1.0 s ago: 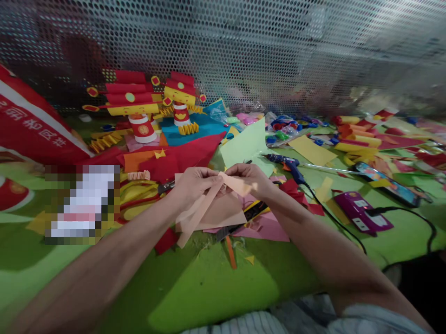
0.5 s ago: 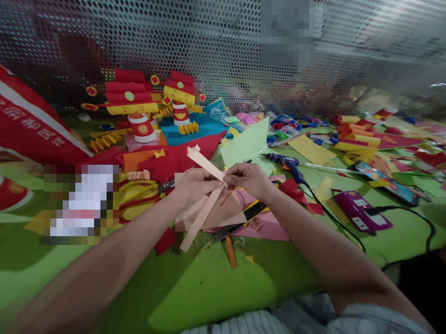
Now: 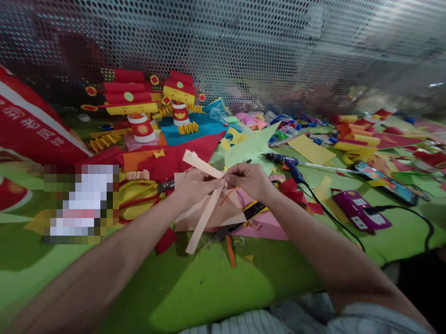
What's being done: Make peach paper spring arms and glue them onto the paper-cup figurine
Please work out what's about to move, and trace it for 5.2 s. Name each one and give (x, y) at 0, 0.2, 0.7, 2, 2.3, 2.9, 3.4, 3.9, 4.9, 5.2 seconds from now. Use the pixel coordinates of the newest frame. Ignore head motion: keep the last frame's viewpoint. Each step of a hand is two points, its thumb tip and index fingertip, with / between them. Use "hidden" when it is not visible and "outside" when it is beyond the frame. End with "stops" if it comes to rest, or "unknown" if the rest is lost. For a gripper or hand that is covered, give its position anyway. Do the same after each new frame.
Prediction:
left hand: (226, 184)/(226, 183) (226, 180)/(225, 184) (225, 177)/(227, 180) (224, 173)/(224, 177) (225, 176)/(225, 177) (224, 181)/(228, 181) (225, 175)/(222, 183) (227, 176)/(222, 182) (221, 174)/(214, 183) (221, 177)/(214, 186)
right hand: (220, 179)/(225, 179) (221, 178)/(226, 178) (221, 175)/(225, 179) (220, 173)/(227, 177) (219, 174)/(228, 177) (221, 173)/(228, 179) (222, 173)/(226, 179) (222, 173)/(228, 181) (216, 182)/(218, 186) (216, 185)/(217, 187)

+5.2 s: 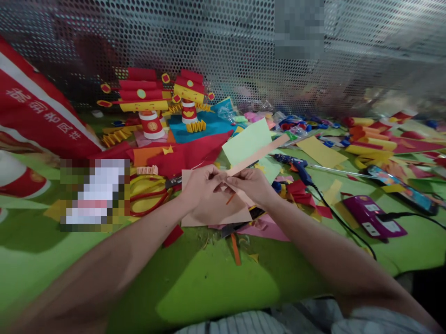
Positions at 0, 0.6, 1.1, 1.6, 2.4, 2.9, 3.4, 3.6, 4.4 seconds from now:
peach paper strips folded together: (228, 176) (226, 180) (225, 179) (228, 178) (228, 176) (224, 174) (223, 182) (223, 183) (225, 188)
left hand: (228, 175)/(222, 183) (225, 178)/(224, 186) (224, 178)/(220, 186) (227, 178)/(223, 187) (226, 172)/(222, 187) (221, 176)/(225, 185) (226, 179)/(225, 189) (225, 177)/(225, 187) (226, 186)/(228, 195)

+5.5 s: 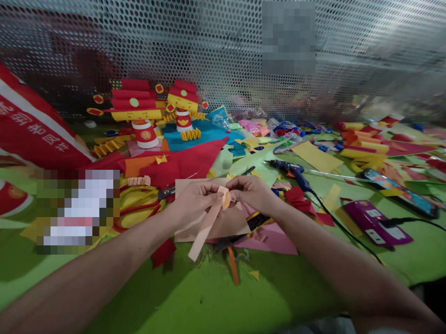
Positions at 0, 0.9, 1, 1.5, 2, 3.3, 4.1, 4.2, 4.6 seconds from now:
peach paper strips folded together: (223, 195) (224, 195) (224, 194) (222, 191) (225, 191) (223, 186) stops
left hand: (230, 198)/(230, 202) (225, 201)/(231, 206) (227, 196)/(231, 205) (222, 189)/(222, 201) (224, 190)/(227, 200) (222, 188)/(222, 190) (224, 189)/(227, 192) (224, 189)/(227, 191) (227, 191)/(227, 192)
right hand: (224, 198)/(226, 193) (221, 195)/(224, 197) (221, 196)/(224, 196) (220, 189)/(227, 195) (225, 189)/(231, 204) (222, 188)/(228, 192) (223, 186)/(231, 188) stops

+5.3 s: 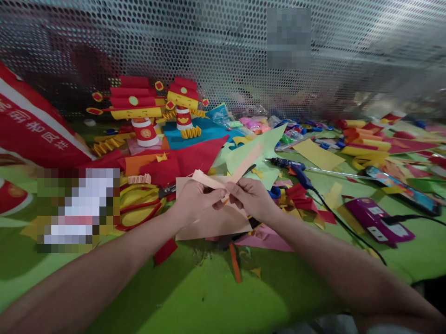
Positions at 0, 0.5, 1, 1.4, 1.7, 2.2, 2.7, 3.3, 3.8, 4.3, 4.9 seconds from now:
left hand: (226, 193)/(226, 200) (224, 189)/(225, 196) (226, 190)/(227, 194) (215, 187)/(226, 193) (227, 187)/(226, 191) (230, 189)/(227, 196) (231, 190)/(224, 197) (226, 189)/(226, 192) (225, 193)/(228, 191) (224, 188)/(224, 192) (227, 187)/(226, 188)
right hand: (225, 183)/(232, 200) (222, 185)/(228, 198) (224, 187)/(229, 201) (230, 183)/(235, 197) (226, 186)/(234, 200) (223, 195)/(232, 202) (224, 192)/(232, 203) (220, 190)/(231, 200) (220, 190)/(227, 194) (231, 192)/(220, 190) (231, 194)/(221, 191)

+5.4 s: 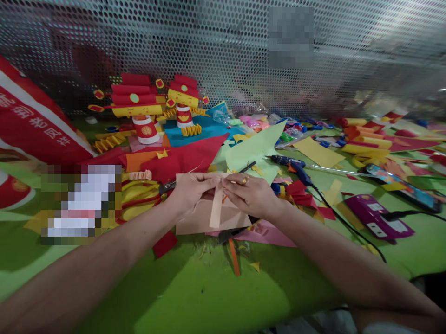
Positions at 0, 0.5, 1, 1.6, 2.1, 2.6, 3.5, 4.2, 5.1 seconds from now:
peach paper strips folded together: (220, 187) (224, 185) (224, 184) (222, 180) (219, 180) (220, 184) (221, 183) (223, 179) (226, 179)
left hand: (224, 182)/(225, 182) (227, 183)/(229, 183) (223, 181)/(225, 183) (219, 177)/(219, 181) (223, 177)/(221, 184) (225, 193)/(228, 187) (225, 181)/(226, 183) stops
right hand: (227, 192)/(219, 186) (223, 183)/(225, 186) (223, 182)/(231, 190) (222, 184)/(235, 191) (227, 186)/(225, 182) (220, 188)/(225, 193) (225, 181)/(228, 184) (227, 183)/(227, 188) (223, 179)/(228, 179)

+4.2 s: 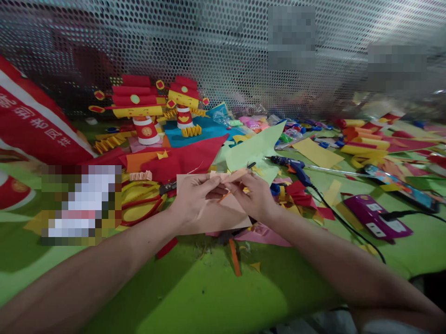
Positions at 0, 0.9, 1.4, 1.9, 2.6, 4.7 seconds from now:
peach paper strips folded together: (224, 179) (226, 179) (228, 181) (229, 182) (225, 180) (234, 171)
right hand: (228, 183)/(227, 189) (224, 179)/(229, 180) (224, 181)/(231, 184) (225, 183)/(233, 185) (224, 183)/(230, 188) (230, 173)/(232, 175)

